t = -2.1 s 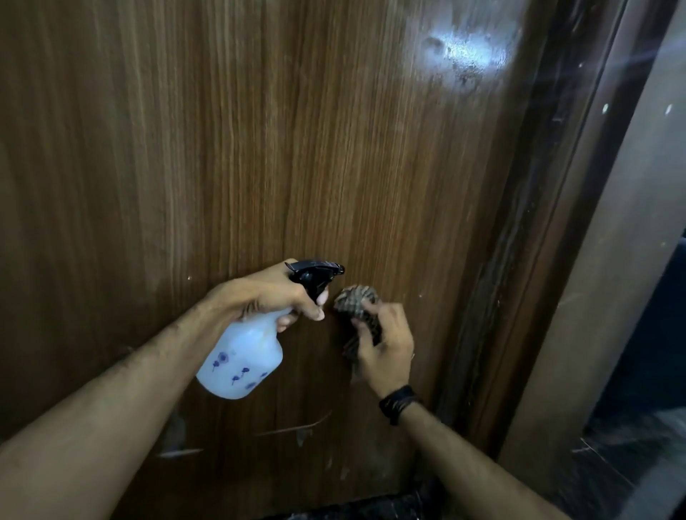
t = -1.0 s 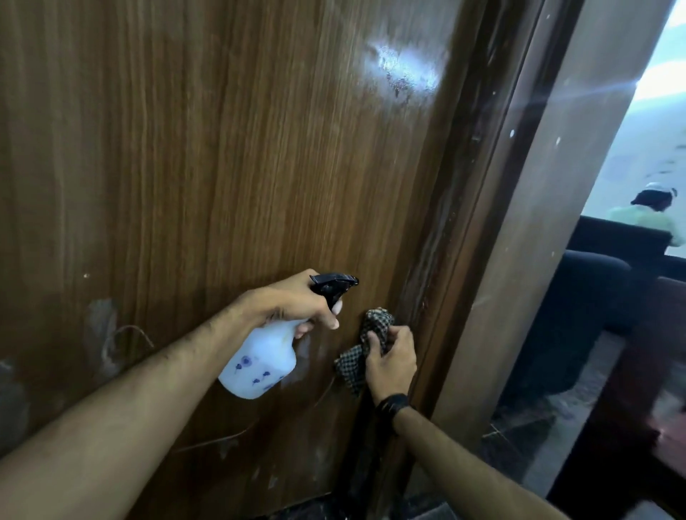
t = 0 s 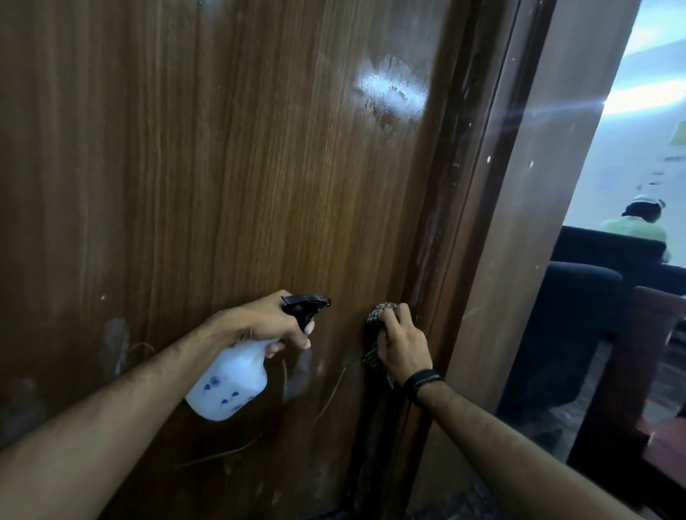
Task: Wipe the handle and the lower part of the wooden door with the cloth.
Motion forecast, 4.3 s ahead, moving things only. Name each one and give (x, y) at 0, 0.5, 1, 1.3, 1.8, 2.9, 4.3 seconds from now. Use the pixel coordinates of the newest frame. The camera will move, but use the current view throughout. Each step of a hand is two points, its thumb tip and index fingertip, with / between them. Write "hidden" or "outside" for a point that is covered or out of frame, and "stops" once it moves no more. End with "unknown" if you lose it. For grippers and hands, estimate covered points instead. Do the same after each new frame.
white spray bottle with black trigger: (242, 366) (232, 381) (185, 417) (205, 411) (192, 429) (207, 436) (205, 483)
checkered cloth: (378, 335) (378, 343) (391, 350) (376, 352) (351, 337) (321, 335) (338, 383)
left hand: (306, 342)/(309, 334) (296, 359)/(299, 349) (264, 389)/(267, 379) (278, 386)/(281, 377) (257, 401)/(259, 392) (271, 406)/(269, 399) (270, 459)/(270, 446)
right hand: (386, 335)/(381, 319) (390, 333)/(382, 314) (393, 328)/(391, 305) (379, 326)/(387, 309) (352, 336)/(362, 317) (325, 335)/(333, 313) (343, 378)/(357, 361)

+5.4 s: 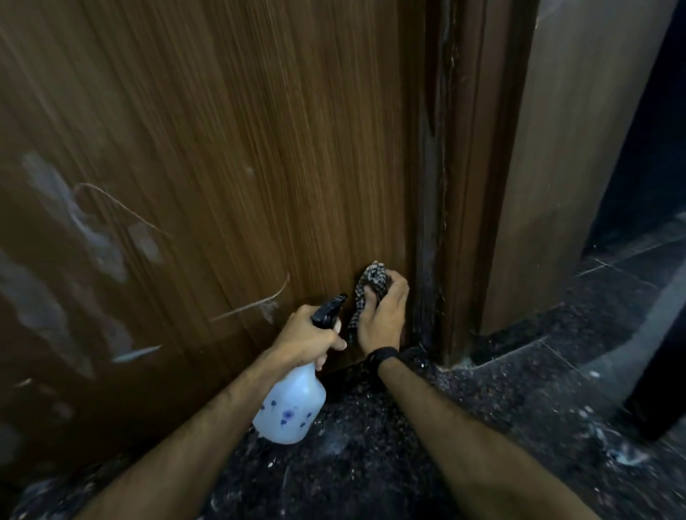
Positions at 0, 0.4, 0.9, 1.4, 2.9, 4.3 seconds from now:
white spray bottle with black trigger: (297, 383) (311, 385) (318, 395) (312, 411) (289, 408) (247, 423)
checkered cloth: (370, 289) (377, 308) (390, 292) (388, 300) (315, 325) (294, 284)
left hand: (342, 343)/(335, 333) (347, 345)/(345, 337) (352, 355)/(349, 346) (344, 365)/(340, 359) (294, 361)/(298, 349) (264, 368)/(255, 362)
right hand: (373, 284)/(385, 273) (377, 305)/(389, 299) (396, 283)/(408, 279) (388, 299)/(403, 291) (314, 339)/(313, 315) (294, 289)/(306, 269)

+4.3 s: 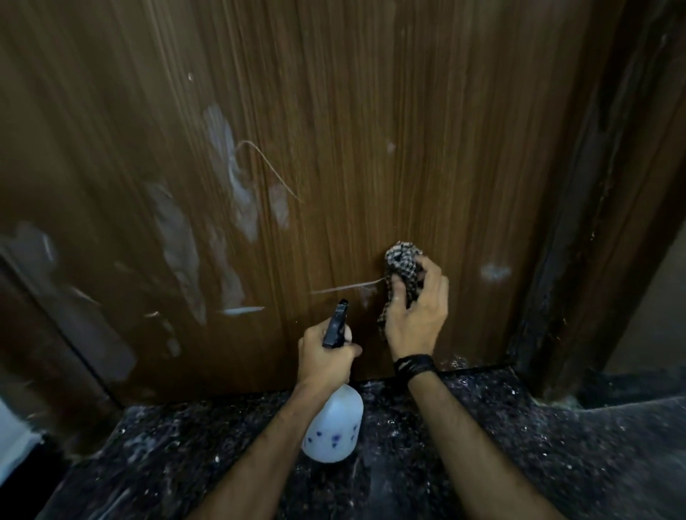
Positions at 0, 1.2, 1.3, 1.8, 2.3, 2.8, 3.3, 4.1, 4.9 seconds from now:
white spray bottle with black trigger: (334, 402) (295, 414) (303, 411) (293, 423) (297, 431) (301, 432) (258, 394) (218, 270) (205, 305)
checkered cloth: (402, 272) (368, 283) (382, 274) (337, 324) (389, 358) (339, 353) (308, 286) (336, 49) (249, 61)
left hand: (355, 351)/(351, 343) (306, 365)/(308, 353) (320, 364)/(324, 351) (297, 370)/(299, 357) (307, 389)/(308, 372) (320, 395)/(322, 375) (282, 348)/(286, 330) (246, 196)/(245, 184) (236, 236)/(234, 218)
right hand: (401, 277)/(418, 259) (368, 290)/(383, 270) (379, 275)/(400, 262) (331, 335)/(339, 315) (387, 367)/(401, 353) (343, 377)/(343, 350) (312, 299)/(318, 277) (308, 74)/(294, 35) (209, 69)/(197, 23)

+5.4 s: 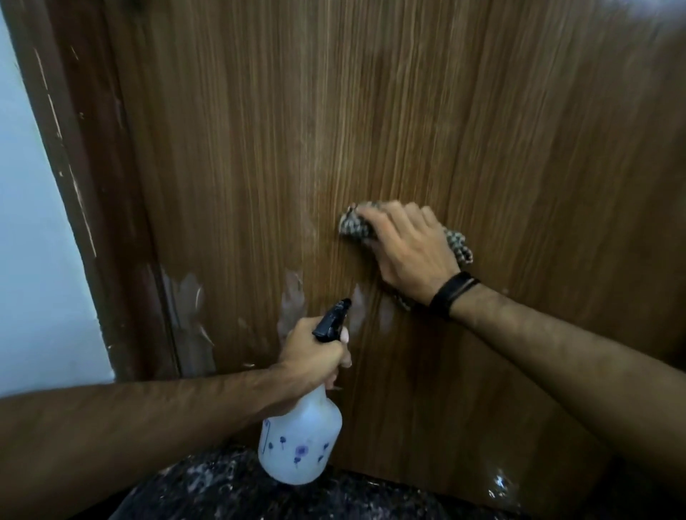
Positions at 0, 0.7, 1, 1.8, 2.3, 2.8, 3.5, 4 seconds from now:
white spray bottle with black trigger: (305, 411) (279, 430) (267, 439) (326, 420) (269, 438) (240, 393) (240, 471) (247, 468)
checkered cloth: (399, 236) (402, 260) (389, 331) (515, 287) (467, 290) (381, 233) (331, 284) (321, 271)
left hand: (341, 360)/(345, 344) (329, 379)/(334, 362) (316, 393)/(322, 378) (377, 382)/(387, 367) (323, 391)/(333, 375) (279, 339)/(282, 322) (284, 415)/(287, 398) (286, 390)/(284, 386)
right hand: (369, 236)/(366, 204) (382, 262)/(384, 231) (373, 341)/(358, 314) (524, 278)/(547, 263) (471, 310)/(456, 271) (360, 232)/(343, 208) (321, 284)/(301, 258) (301, 267)/(294, 243)

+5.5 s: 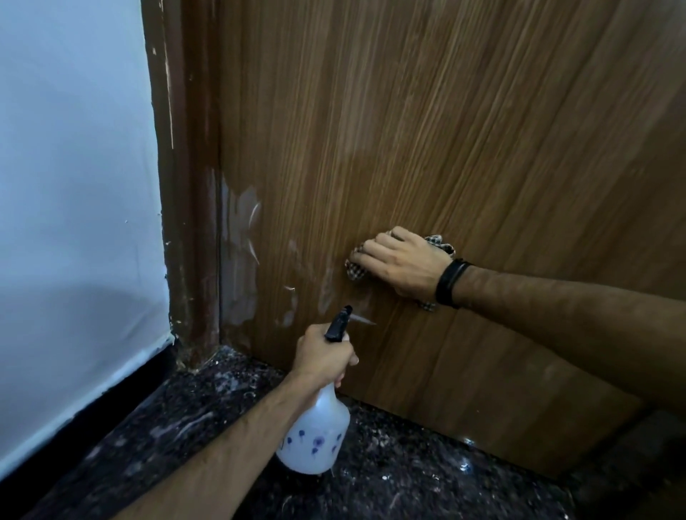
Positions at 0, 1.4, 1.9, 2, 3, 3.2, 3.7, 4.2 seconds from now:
white spray bottle with black trigger: (318, 411) (287, 416) (279, 408) (279, 408) (274, 403) (276, 397) (255, 401) (248, 413)
checkered cloth: (394, 264) (387, 312) (375, 303) (373, 292) (347, 270) (338, 245) (334, 277) (321, 281)
left hand: (351, 358)/(350, 348) (326, 370)/(326, 359) (317, 363)/(313, 352) (316, 361)/(313, 350) (298, 348)/(296, 342) (298, 337)/(297, 333) (279, 346)/(279, 339) (279, 363)/(280, 353)
right hand: (382, 269)/(358, 251) (381, 332)/(352, 323) (373, 320)/(343, 304) (366, 302)/(335, 275) (330, 274)/(302, 254) (333, 248)/(307, 222) (326, 284)/(294, 261) (307, 290)/(278, 276)

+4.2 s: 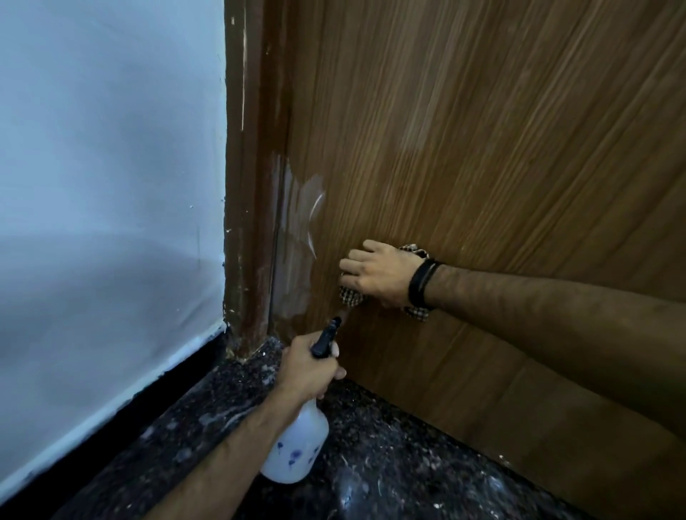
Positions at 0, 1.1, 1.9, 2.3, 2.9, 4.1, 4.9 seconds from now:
white spray bottle with black trigger: (300, 419) (276, 428) (233, 453) (248, 451) (247, 431) (242, 412) (255, 373)
checkered cloth: (384, 283) (370, 313) (361, 308) (354, 309) (322, 306) (325, 314) (335, 281)
left hand: (334, 369)/(336, 358) (306, 375)/(313, 368) (274, 377)/(280, 378) (278, 387)/(278, 383) (272, 373)/(273, 368) (263, 350)/(263, 351) (286, 320)/(282, 309)
right hand: (368, 292)/(337, 274) (350, 324)/(332, 318) (350, 317)/(334, 308) (334, 311)/(320, 304) (293, 315)/(297, 317) (294, 336)/(291, 333) (312, 278)/(307, 278)

